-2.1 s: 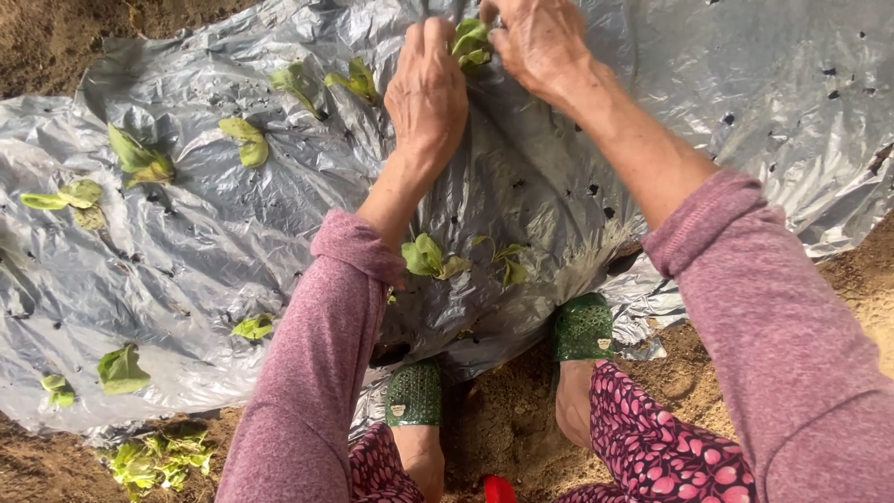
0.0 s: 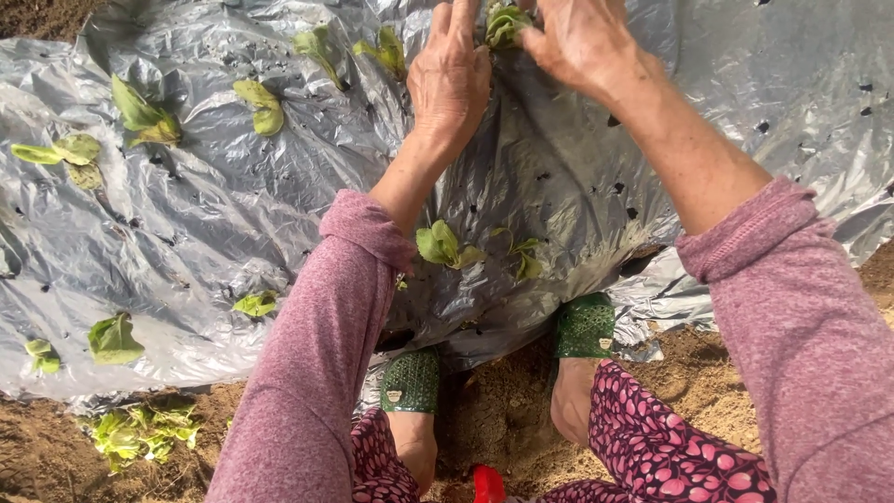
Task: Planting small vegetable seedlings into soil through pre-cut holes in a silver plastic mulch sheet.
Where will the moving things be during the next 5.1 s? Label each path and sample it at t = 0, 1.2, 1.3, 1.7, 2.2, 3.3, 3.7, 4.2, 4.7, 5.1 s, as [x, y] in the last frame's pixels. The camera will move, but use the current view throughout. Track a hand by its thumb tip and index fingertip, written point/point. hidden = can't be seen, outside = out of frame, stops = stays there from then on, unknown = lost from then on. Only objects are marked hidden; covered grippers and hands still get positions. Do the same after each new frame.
small green leafy seedling: [504, 25] [487, 31] [485, 30] [484, 31] [491, 32] [480, 34] [485, 25] [481, 41] [489, 52] [490, 47]
left hand: [470, 53]/outside [478, 43]/[472, 38] [478, 43]/[473, 37] [471, 31]/[468, 34] [460, 44]/[463, 42] [463, 42]/[464, 38] [453, 83]/[457, 76] [458, 90]/[469, 51] [461, 87]/[464, 42] [468, 80]/[460, 39]
right hand: [526, 35]/[531, 12] [528, 32]/[516, 36] unknown

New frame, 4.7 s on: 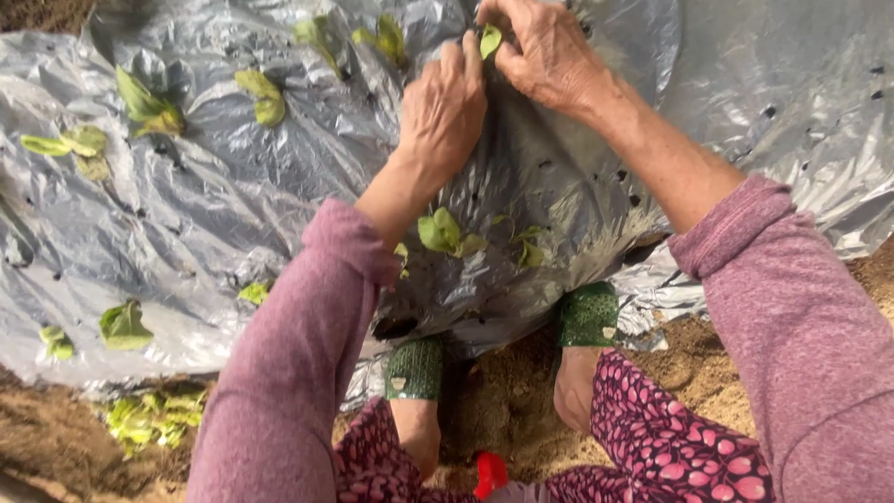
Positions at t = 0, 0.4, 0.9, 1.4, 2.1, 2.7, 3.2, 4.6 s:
left hand: [463, 76]/[466, 31] [470, 69]/[462, 28] [463, 64]/[456, 14] [466, 70]/[461, 22] [470, 69]/outside [473, 67]/outside [481, 68]/[464, 11] [451, 74]/[504, 19]
right hand: [507, 44]/[483, 20] [519, 31]/[493, 3] outside/[532, 13] [506, 4]/[492, 14] outside/[514, 10] outside/[498, 8] outside/[504, 10] outside/[517, 19]

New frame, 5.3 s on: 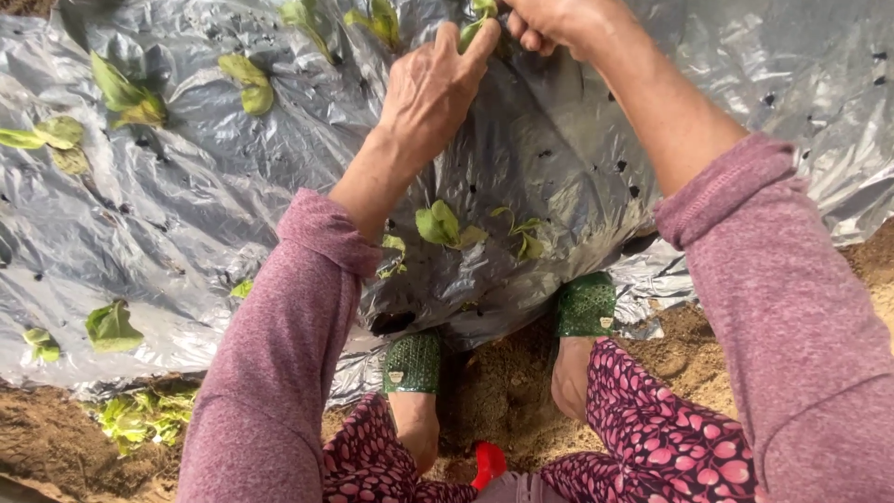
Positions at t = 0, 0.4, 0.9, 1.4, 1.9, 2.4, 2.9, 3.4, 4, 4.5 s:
left hand: [461, 56]/[481, 30] [476, 67]/[461, 14] [487, 66]/[465, 12] [493, 67]/[467, 11] [474, 63]/[462, 39] [472, 87]/[470, 74] [482, 91]/[479, 47] [493, 85]/[476, 42] [486, 90]/[474, 48] [485, 89]/[472, 49]
right hand: outside/[503, 22] [508, 4]/[509, 29] [504, 5]/[505, 29] [490, 2]/[507, 49] [506, 6]/[508, 33] [492, 24]/[499, 45] [504, 30]/[508, 51] [503, 17]/[511, 45] [514, 11]/[504, 26] [519, 3]/[513, 26]

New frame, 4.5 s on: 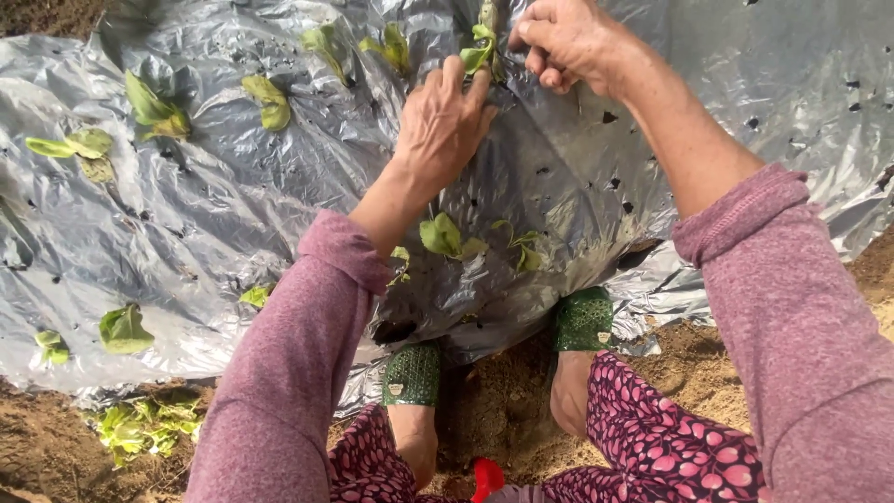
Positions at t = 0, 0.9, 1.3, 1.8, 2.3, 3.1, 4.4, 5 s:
left hand: [487, 104]/[475, 66] [429, 77]/[445, 35] [432, 76]/[445, 42] [437, 80]/[449, 30] [433, 60]/[451, 12] [441, 48]/[458, 25] [450, 59]/[465, 53] [440, 66]/[461, 49]
right hand: [519, 25]/[513, 46] [518, 40]/[519, 62] [520, 34]/[516, 55] [511, 12]/[503, 26] outside/[511, 14] [498, 3]/[499, 19] [509, 34]/[509, 58] [496, 43]/[497, 57]

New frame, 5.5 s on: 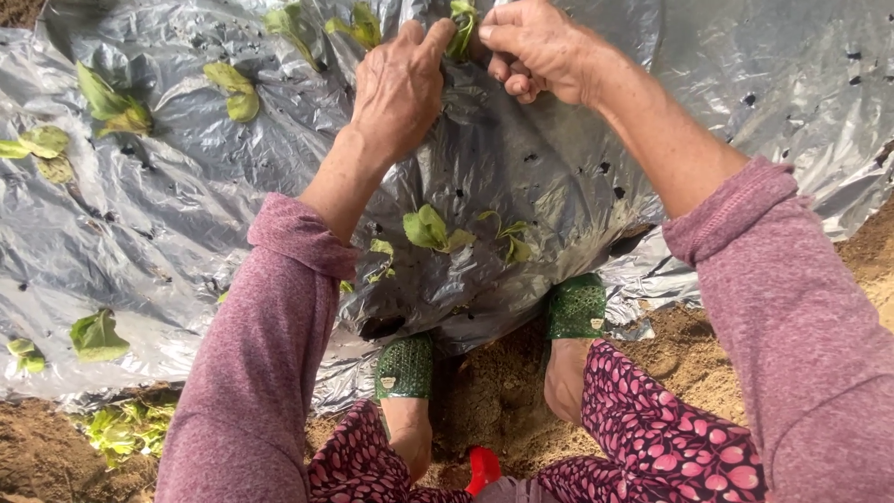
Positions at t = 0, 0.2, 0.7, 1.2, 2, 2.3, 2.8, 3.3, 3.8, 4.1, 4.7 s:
left hand: [418, 49]/[441, 34] [418, 48]/[441, 31] [417, 48]/[438, 38] [418, 48]/[440, 37] [436, 76]/[455, 61] [436, 45]/outside [428, 26]/[441, 23] [434, 33]/[446, 10] [430, 27]/[440, 8] [426, 31]/outside [459, 88]/[456, 81]
right hand: [481, 35]/[478, 46] [479, 40]/[477, 57] [487, 33]/[485, 47] [494, 2]/[481, 21] [496, 29]/[482, 45] outside/[493, 16] [487, 3]/[480, 16] outside/[483, 11] outside/[490, 13] [480, 3]/[489, 23] [497, 24]/[497, 43]

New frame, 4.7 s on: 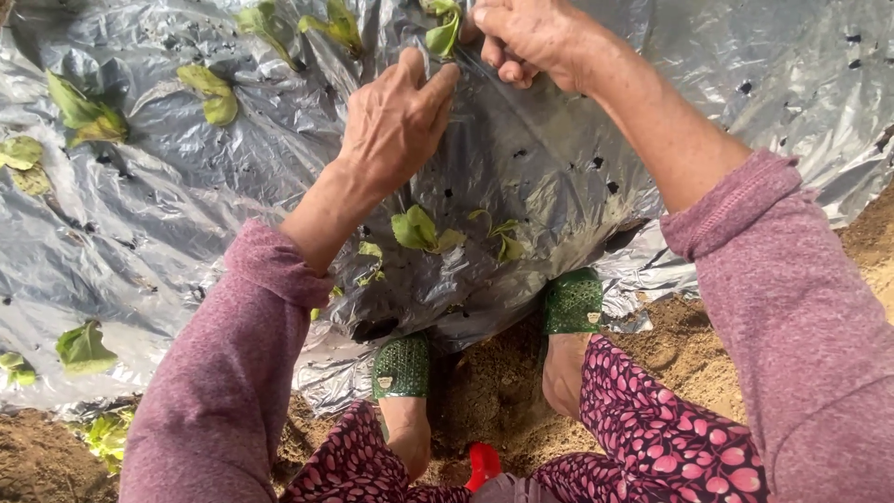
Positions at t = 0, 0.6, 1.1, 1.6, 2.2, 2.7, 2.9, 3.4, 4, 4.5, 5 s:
left hand: [442, 84]/[439, 77] [425, 81]/[429, 74] [434, 86]/[405, 27] [427, 90]/[410, 41] [395, 104]/[432, 58] [398, 109]/[434, 57] [395, 113]/[435, 58] [393, 113]/[437, 58] [407, 73]/[418, 45] [391, 64]/[408, 13] [388, 67]/[410, 21]
right hand: [480, 16]/[481, 35] [480, 19]/[476, 41] [481, 16]/[483, 37] [475, 33]/[482, 56] [472, 32]/[469, 58] [475, 6]/[477, 51] outside/[465, 31] outside/[469, 15] outside/[469, 8] outside/[470, 17] outside/[479, 33]

